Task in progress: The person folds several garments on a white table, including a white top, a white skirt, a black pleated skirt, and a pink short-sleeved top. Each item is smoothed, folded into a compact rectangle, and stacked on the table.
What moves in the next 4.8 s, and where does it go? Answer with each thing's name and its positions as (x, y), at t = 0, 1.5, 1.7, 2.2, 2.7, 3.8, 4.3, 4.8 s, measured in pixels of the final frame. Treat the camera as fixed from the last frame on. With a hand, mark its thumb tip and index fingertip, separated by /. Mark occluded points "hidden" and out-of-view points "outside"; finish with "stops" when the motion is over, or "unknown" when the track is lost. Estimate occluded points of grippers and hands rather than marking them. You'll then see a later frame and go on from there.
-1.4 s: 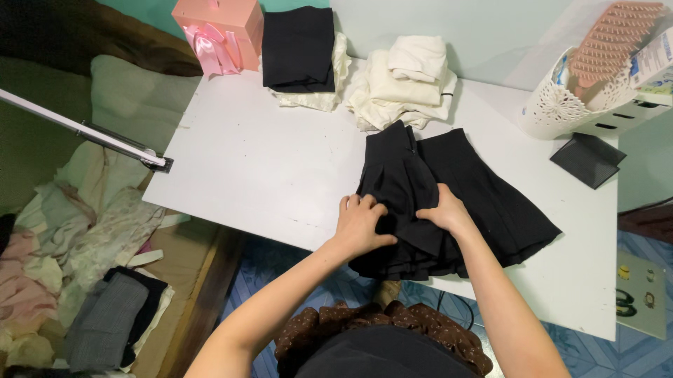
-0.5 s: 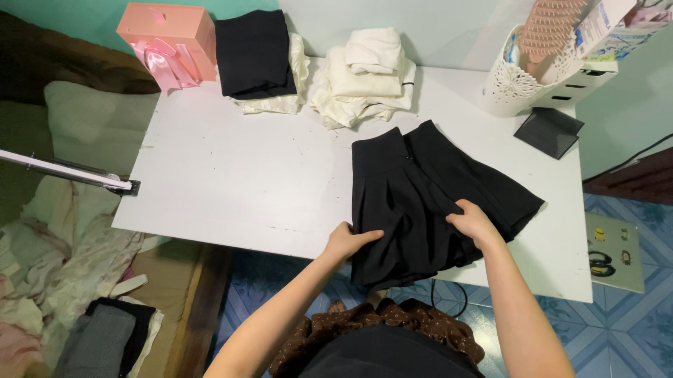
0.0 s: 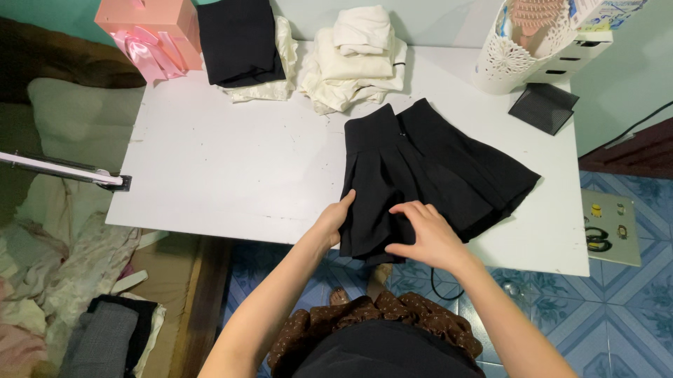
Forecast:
black pleated skirt: (426, 181) (420, 186) (431, 180) (440, 179) (426, 169) (427, 166) (442, 93) (411, 134)
left hand: (353, 190)/(361, 205) (432, 180)/(405, 156) (455, 190)/(445, 160) (414, 111)/(398, 82) (364, 138)/(346, 137) (370, 158)/(343, 162) (421, 94)/(422, 71) (407, 207)/(408, 202)
right hand: (390, 249)/(394, 213) (449, 145)/(421, 157) (447, 148)/(440, 150) (453, 156)/(445, 151) (424, 132)/(425, 118) (400, 197)/(416, 147) (426, 134)/(457, 92) (440, 134)/(431, 129)

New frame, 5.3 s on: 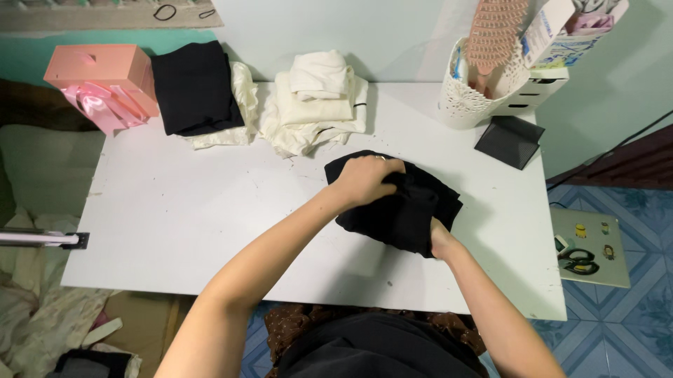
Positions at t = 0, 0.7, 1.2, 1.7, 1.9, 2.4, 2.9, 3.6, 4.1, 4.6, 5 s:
black pleated skirt: (400, 207) (406, 205) (376, 205) (344, 186) (299, 159) (248, 157) (292, 92) (305, 108) (304, 88) (298, 96) (298, 96)
small folded white garment: (319, 75) (319, 75) (319, 75) (319, 75) (319, 75) (325, 85) (330, 8) (311, 72) (314, 45) stops
left hand: (390, 190)/(399, 172) (391, 179)/(371, 174) (350, 186)/(357, 200) (310, 189)/(333, 183) (278, 171)/(296, 160) (237, 176)/(245, 165) (285, 111)/(293, 104) (312, 120)/(313, 135) (303, 118)/(300, 134) (229, 197)/(230, 200) (123, 348)/(125, 341)
right hand: (413, 204)/(399, 210) (440, 212)/(461, 228) (384, 207)/(400, 180) (357, 148)/(354, 140) (357, 111)/(353, 104) (325, 111)/(307, 78) (340, 27)/outside (305, 105)/(294, 70) (302, 117)/(301, 82) (219, 213)/(213, 203) outside/(77, 376)

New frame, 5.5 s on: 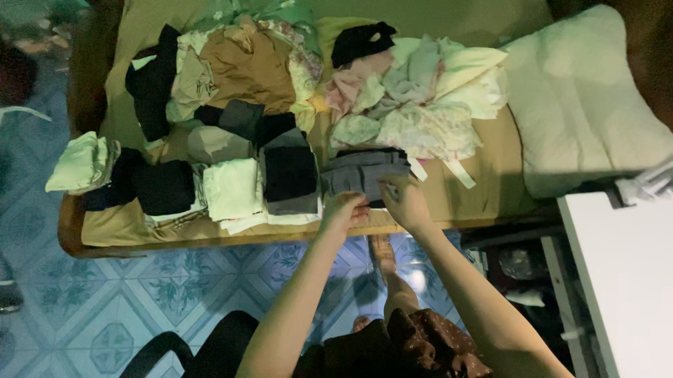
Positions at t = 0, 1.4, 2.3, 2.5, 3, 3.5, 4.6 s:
pink short-sleeved buttoned top: (352, 84) (352, 84) (420, 176) (435, 219) outside outside outside
left hand: (360, 197)/(361, 197) (322, 163)/(327, 165) (417, 150)/(414, 136) (465, 201)/(455, 195) outside outside outside
right hand: (384, 189)/(381, 179) (344, 131)/(341, 130) (454, 188)/(451, 182) (506, 217)/(512, 197) outside/(654, 373) outside outside

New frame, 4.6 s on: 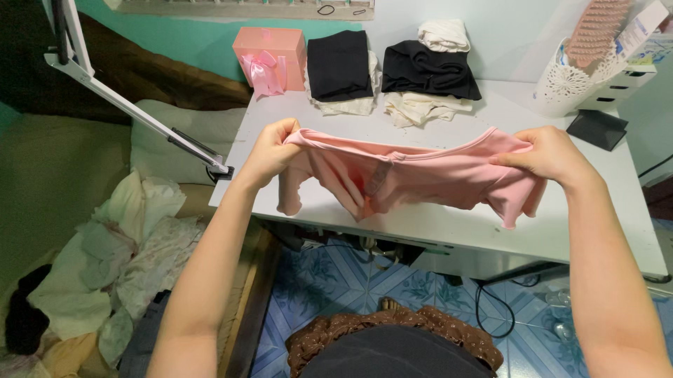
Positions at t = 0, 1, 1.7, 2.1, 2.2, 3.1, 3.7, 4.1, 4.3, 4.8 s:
pink short-sleeved buttoned top: (410, 176) (411, 243) (417, 217) (438, 211) (429, 210) (413, 185) (415, 184) (417, 187) (417, 186) (420, 193)
left hand: (309, 138)/(299, 144) (332, 232)/(326, 233) (324, 161)/(318, 162) (346, 148)/(353, 146) (362, 135)/(362, 135) (358, 173)/(342, 182) (349, 181)/(340, 187) (355, 217)/(347, 219) (347, 216)/(341, 218) (348, 211)/(336, 206)
right hand: (497, 161)/(509, 153) (510, 193)/(505, 174) (525, 191)/(529, 202) (560, 152)/(564, 156) (534, 144)/(538, 145) (480, 171)/(494, 184) (492, 199)/(498, 206) (473, 222)/(484, 225) (486, 222)/(497, 228) (498, 221)/(509, 219)

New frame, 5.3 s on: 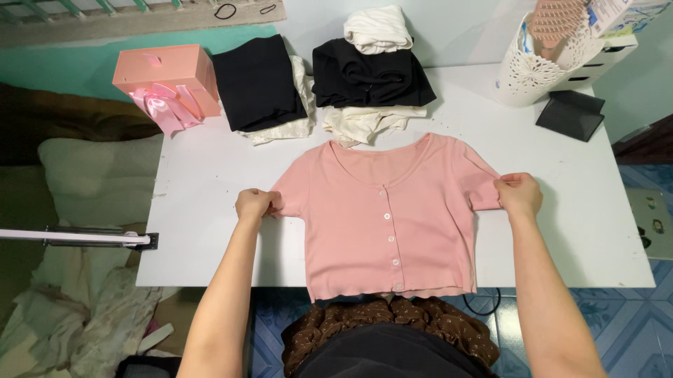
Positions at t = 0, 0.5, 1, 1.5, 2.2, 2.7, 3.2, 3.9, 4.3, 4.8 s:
left hand: (276, 197)/(271, 202) (273, 188)/(270, 201) (274, 184)/(275, 178) (277, 185)/(279, 206) (279, 198)/(273, 190) (282, 198)/(282, 198) (295, 193)/(300, 183) (271, 180)/(268, 181) (262, 171)/(254, 183) (282, 187)/(276, 194)
right hand: (497, 183)/(507, 182) (494, 179)/(500, 166) (509, 185)/(511, 157) (485, 176)/(500, 155) (325, 207)/(327, 189) (308, 209)/(315, 193) (317, 192)/(315, 191) (313, 201)/(311, 199) (296, 212)/(291, 190) (292, 216)/(290, 189)

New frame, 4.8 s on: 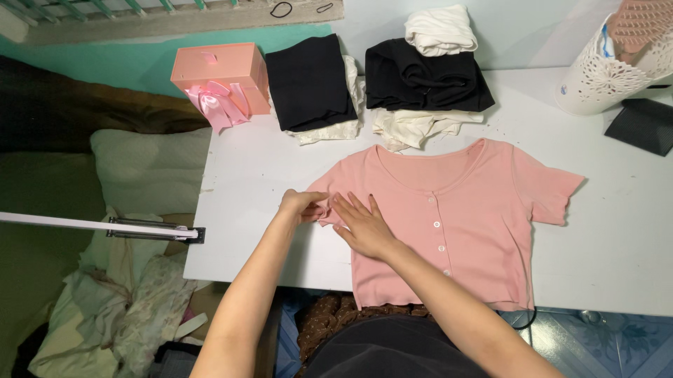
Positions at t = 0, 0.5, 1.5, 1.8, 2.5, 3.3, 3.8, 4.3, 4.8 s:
pink short-sleeved buttoned top: (437, 225) (437, 231) (432, 227) (441, 227) (436, 231) (431, 228) (437, 222) (424, 212) (419, 219)
left hand: (323, 196)/(316, 203) (362, 186)/(354, 187) (507, 254)/(517, 218) (509, 273)/(521, 234) (374, 181)/(363, 171) (368, 176)/(367, 170) (356, 168)/(357, 160) (347, 162)/(343, 157) (349, 202)/(342, 204)
right hand: (336, 228)/(334, 200) (400, 210)/(395, 200) (550, 196)/(559, 202) (537, 180)/(545, 176) (497, 172)/(497, 164) (475, 150)/(482, 151) (507, 133)/(502, 140) (501, 126)/(494, 131) (472, 180)/(486, 183)

